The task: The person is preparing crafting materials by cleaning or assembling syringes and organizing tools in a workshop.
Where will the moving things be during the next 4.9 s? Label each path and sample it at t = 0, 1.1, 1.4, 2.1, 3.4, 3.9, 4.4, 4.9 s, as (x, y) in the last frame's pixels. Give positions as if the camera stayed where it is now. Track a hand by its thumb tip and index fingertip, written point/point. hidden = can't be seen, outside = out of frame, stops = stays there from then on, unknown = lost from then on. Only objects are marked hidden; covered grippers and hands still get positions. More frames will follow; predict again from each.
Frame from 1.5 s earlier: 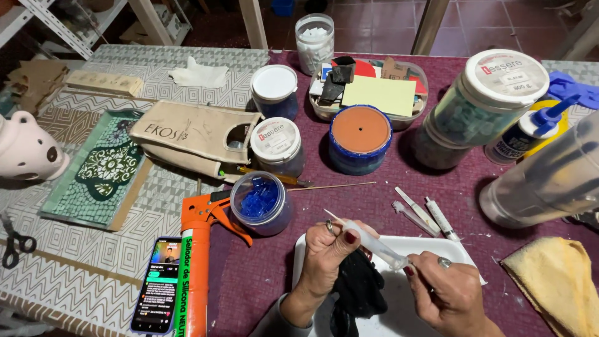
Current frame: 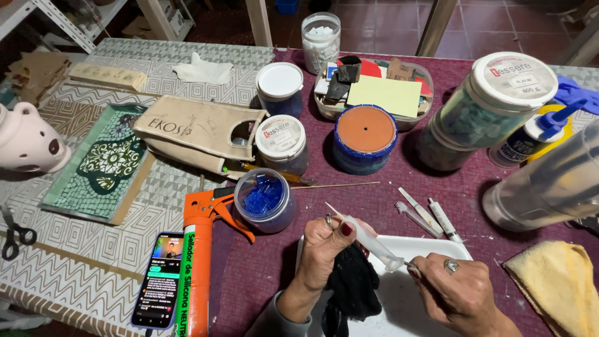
clear plastic syringe barrel: (372, 243) (366, 233) (364, 232) (370, 223) (380, 241) (366, 236) (370, 230) (379, 238)
black cloth: (354, 283) (352, 276) (350, 276) (357, 273) (360, 285) (351, 277) (358, 277) (371, 283)
metal tweezers: (409, 265) (404, 254) (403, 254) (407, 243) (414, 260) (405, 259) (409, 250) (410, 257)
left hand: (352, 226)/(370, 240) (344, 215)/(364, 226) (341, 211)/(362, 227) (349, 214)/(364, 214) (360, 231)/(377, 235) (347, 224)/(367, 230) (350, 222)/(363, 224) (364, 232)/(372, 236)
right hand: (419, 276)/(412, 263) (418, 264)/(413, 259) (416, 266)/(410, 262) (414, 254)/(413, 233) (417, 263)/(413, 260) (419, 268)/(414, 265) (415, 262)/(412, 241) (414, 267)/(411, 249)

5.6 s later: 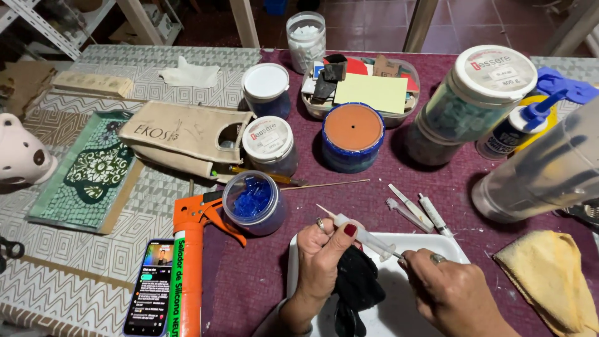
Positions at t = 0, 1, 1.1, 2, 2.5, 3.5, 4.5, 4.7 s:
metal tweezers: (398, 256) (399, 260) (399, 260) (401, 251) (401, 245) (410, 261) (402, 258) (402, 257)
left hand: (351, 231)/(359, 236) (342, 224)/(357, 234) (341, 224)/(356, 234) (338, 221)/(352, 229) (345, 226)/(358, 226) (352, 233)/(366, 235) (350, 229)/(359, 233) (349, 228)/(358, 233)
right hand: (418, 285)/(409, 260) (413, 273)/(406, 270) (411, 272)/(406, 271) (416, 265)/(406, 250) (417, 273)/(405, 240) (415, 261)/(416, 266) (413, 261)/(414, 271) (412, 261)/(413, 272)

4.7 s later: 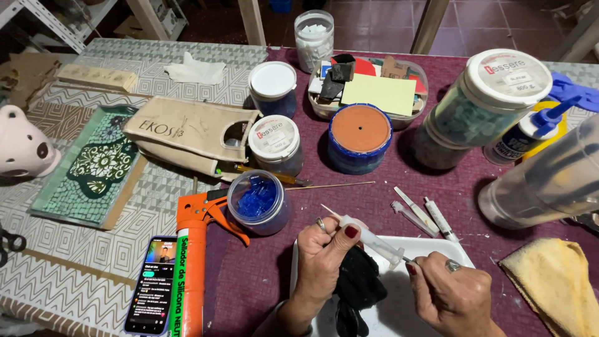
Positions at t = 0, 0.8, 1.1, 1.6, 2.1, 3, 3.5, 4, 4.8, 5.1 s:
clear plastic syringe barrel: (373, 241) (362, 237) (355, 232) (350, 229) (346, 226) (352, 217) (344, 217) (347, 212) (371, 234) (373, 242)
black cloth: (358, 282) (351, 278) (348, 275) (345, 274) (341, 271) (342, 265) (334, 266) (339, 269) (359, 283) (364, 288)
metal tweezers: (407, 260) (403, 257) (398, 255) (395, 254) (390, 256) (437, 211) (422, 217) (421, 227) (410, 247) (404, 256)
left hand: (355, 230)/(363, 236) (344, 225)/(353, 229) (337, 220)/(346, 226) (327, 212)/(340, 226) (325, 209)/(335, 221) (325, 209)/(327, 228) (323, 207)/(320, 216) (322, 206)/(325, 218) (348, 225)/(349, 235) (355, 233)/(358, 235)
right hand: (417, 264)/(418, 276) (418, 265)/(418, 271) (418, 265)/(418, 272) (418, 266)/(417, 273) (413, 268)/(411, 276) (441, 238)/(435, 257) (440, 239)/(438, 226) (451, 256)/(444, 224) (420, 261)/(417, 238) (411, 267)/(407, 242)

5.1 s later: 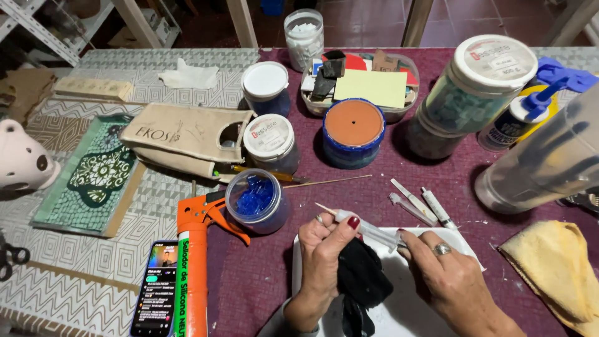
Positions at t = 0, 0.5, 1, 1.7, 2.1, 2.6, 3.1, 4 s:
clear plastic syringe barrel: (369, 230) (369, 227) (364, 229) (349, 215) (364, 225) (367, 238) (364, 239) (361, 242)
black cloth: (362, 276) (358, 270) (353, 270) (340, 262) (357, 269) (359, 278) (352, 279) (349, 282)
metal tweezers: (401, 243) (403, 243) (399, 245) (391, 235) (400, 240) (399, 255) (396, 258) (396, 262)
left hand: (350, 223)/(354, 225) (350, 217)/(355, 227) (342, 214)/(347, 222) (326, 207)/(331, 213) (346, 220)/(353, 219) (350, 228)/(359, 229) (344, 226)/(356, 230) (338, 226)/(355, 230)
right hand: (408, 254)/(403, 229) (412, 250)/(413, 260) (409, 251)/(411, 265) (405, 247)/(402, 240) (404, 255)/(400, 244) (402, 257)/(404, 263) (399, 263)/(402, 278) (398, 267)/(402, 286)

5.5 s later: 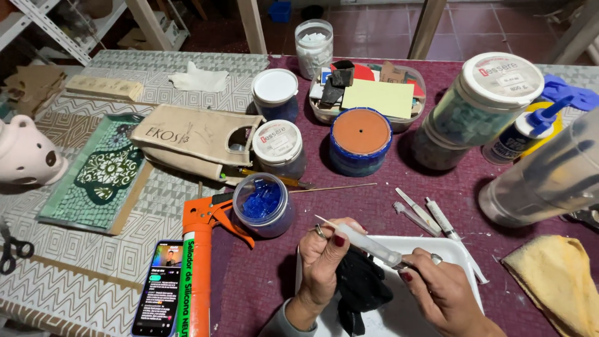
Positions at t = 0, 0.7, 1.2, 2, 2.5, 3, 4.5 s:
clear plastic syringe barrel: (369, 245) (373, 247) (376, 254) (376, 252) (381, 254) (377, 255) (363, 252)
black cloth: (360, 285) (367, 287) (372, 294) (372, 292) (369, 291) (365, 292) (353, 290)
metal tweezers: (402, 266) (403, 264) (400, 271) (405, 269) (409, 273) (407, 277) (400, 277)
left hand: (345, 236)/(361, 234) (352, 241)/(366, 245) (362, 246)/(375, 250) (361, 246)/(375, 249) (363, 245)/(374, 246) (354, 242)/(367, 251) (338, 233)/(358, 239)
right hand: (405, 274)/(395, 264) (408, 267)/(401, 253) (403, 278)/(395, 270) (409, 278)/(399, 266) (416, 279)/(412, 286) (410, 283)/(402, 284) (409, 285)/(399, 279)

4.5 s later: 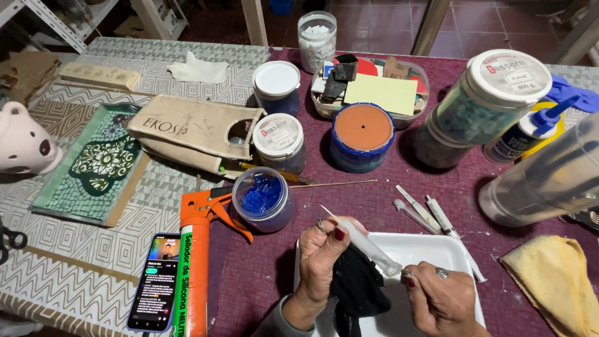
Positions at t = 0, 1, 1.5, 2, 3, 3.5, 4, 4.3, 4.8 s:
clear plastic syringe barrel: (369, 247) (361, 236) (350, 220) (378, 234) (385, 239) (385, 246) (380, 246) (377, 247) (373, 242)
black cloth: (358, 285) (352, 279) (351, 266) (374, 276) (374, 282) (370, 287) (364, 286) stops
metal tweezers: (403, 272) (395, 266) (394, 246) (413, 253) (418, 254) (419, 266) (413, 267) stops
left hand: (344, 227)/(363, 234) (334, 210)/(357, 229) (325, 207)/(345, 209) (359, 227)/(372, 227) (366, 234)/(377, 231) (367, 236)/(381, 238) (357, 233)/(373, 234) (355, 233)/(372, 235) (350, 227)/(368, 232)
right hand: (412, 281)/(402, 275) (413, 277)/(405, 275) (415, 262)/(410, 253) (415, 262)/(415, 243) (422, 259)/(417, 235) (423, 267)/(422, 262) (418, 268)/(414, 264) stops

